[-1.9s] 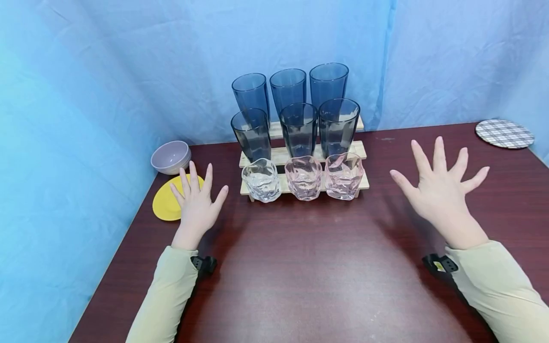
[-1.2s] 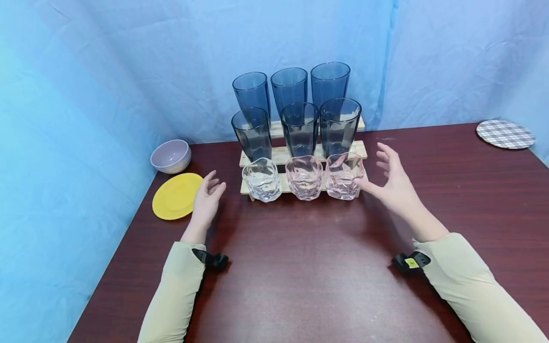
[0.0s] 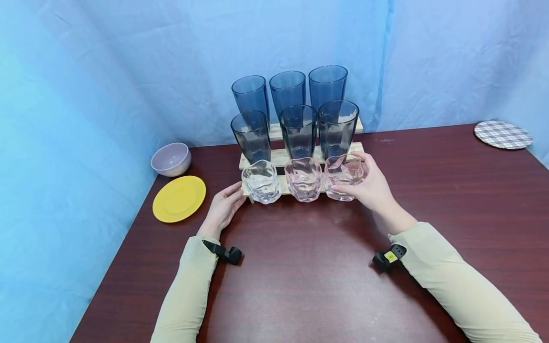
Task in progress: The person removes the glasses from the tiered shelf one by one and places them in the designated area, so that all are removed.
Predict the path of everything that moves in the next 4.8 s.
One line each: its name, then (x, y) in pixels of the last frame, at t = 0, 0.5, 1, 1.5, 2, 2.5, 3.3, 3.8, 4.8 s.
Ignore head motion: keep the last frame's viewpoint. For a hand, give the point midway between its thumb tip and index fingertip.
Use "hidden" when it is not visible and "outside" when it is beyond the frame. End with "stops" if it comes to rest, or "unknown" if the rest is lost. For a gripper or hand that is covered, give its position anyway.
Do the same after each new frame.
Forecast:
short pink faceted glass: (344, 178) (345, 178) (350, 176) (379, 166) (409, 162) (431, 158) (448, 156) (450, 155) (450, 149)
right hand: (345, 169) (345, 170) (351, 167) (379, 158) (410, 150) (433, 147) (451, 143) (457, 144) (462, 142)

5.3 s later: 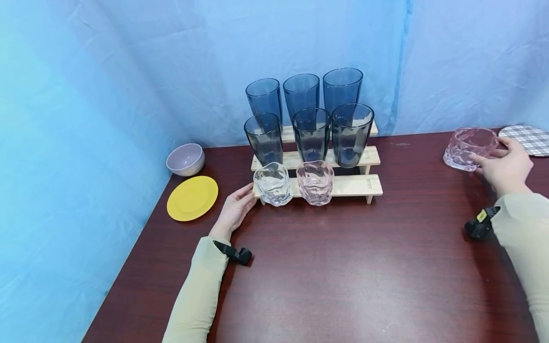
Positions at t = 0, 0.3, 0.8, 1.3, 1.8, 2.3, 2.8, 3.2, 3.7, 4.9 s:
right hand: (486, 143) (486, 143) (490, 143) (477, 149) (445, 152) (401, 166) (354, 180) (334, 179) (322, 176) (319, 179)

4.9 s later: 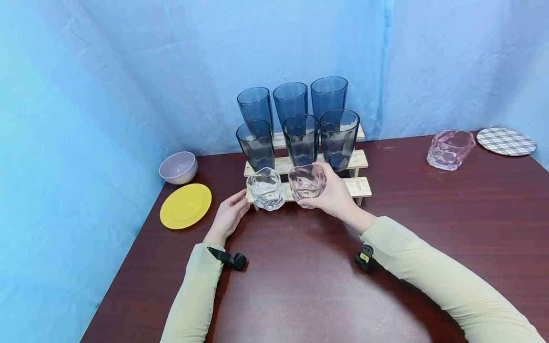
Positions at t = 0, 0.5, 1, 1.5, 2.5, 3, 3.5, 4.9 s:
short pink faceted glass: (307, 186) (307, 188) (312, 185) (332, 185) (383, 176) (402, 165) (405, 161) (413, 158)
right hand: (310, 182) (309, 184) (314, 182) (333, 183) (384, 173) (404, 159) (409, 154) (420, 151)

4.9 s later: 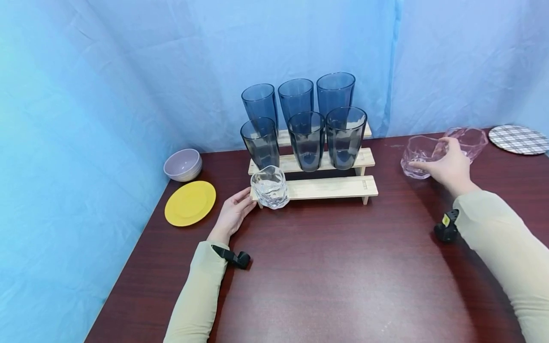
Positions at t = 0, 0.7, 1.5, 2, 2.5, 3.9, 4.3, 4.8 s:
right hand: (429, 150) (433, 147) (433, 144) (437, 144) (424, 148) (302, 180) (283, 183) (277, 186)

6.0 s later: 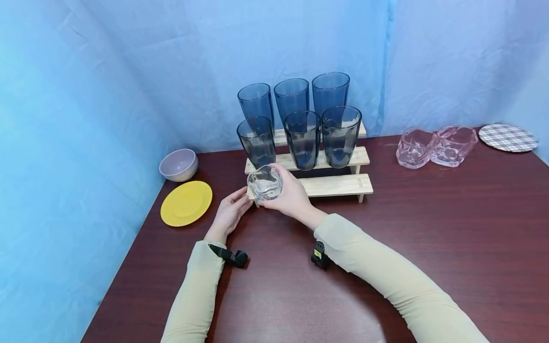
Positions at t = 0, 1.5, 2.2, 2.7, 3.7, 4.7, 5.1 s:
short clear faceted glass: (265, 185) (290, 185) (357, 184) (387, 176) (392, 169) (389, 166) (384, 159)
right hand: (269, 182) (291, 184) (356, 179) (389, 171) (393, 162) (396, 160) (392, 154)

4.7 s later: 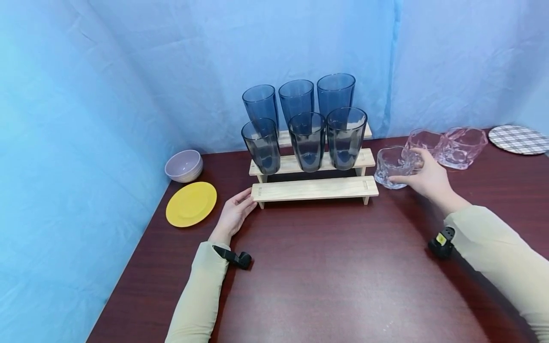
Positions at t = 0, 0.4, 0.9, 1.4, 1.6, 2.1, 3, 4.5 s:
short clear faceted glass: (395, 168) (390, 161) (391, 157) (391, 155) stops
right hand: (403, 162) (398, 156) (397, 154) (398, 152) (398, 152) (401, 153) (384, 146) (352, 128)

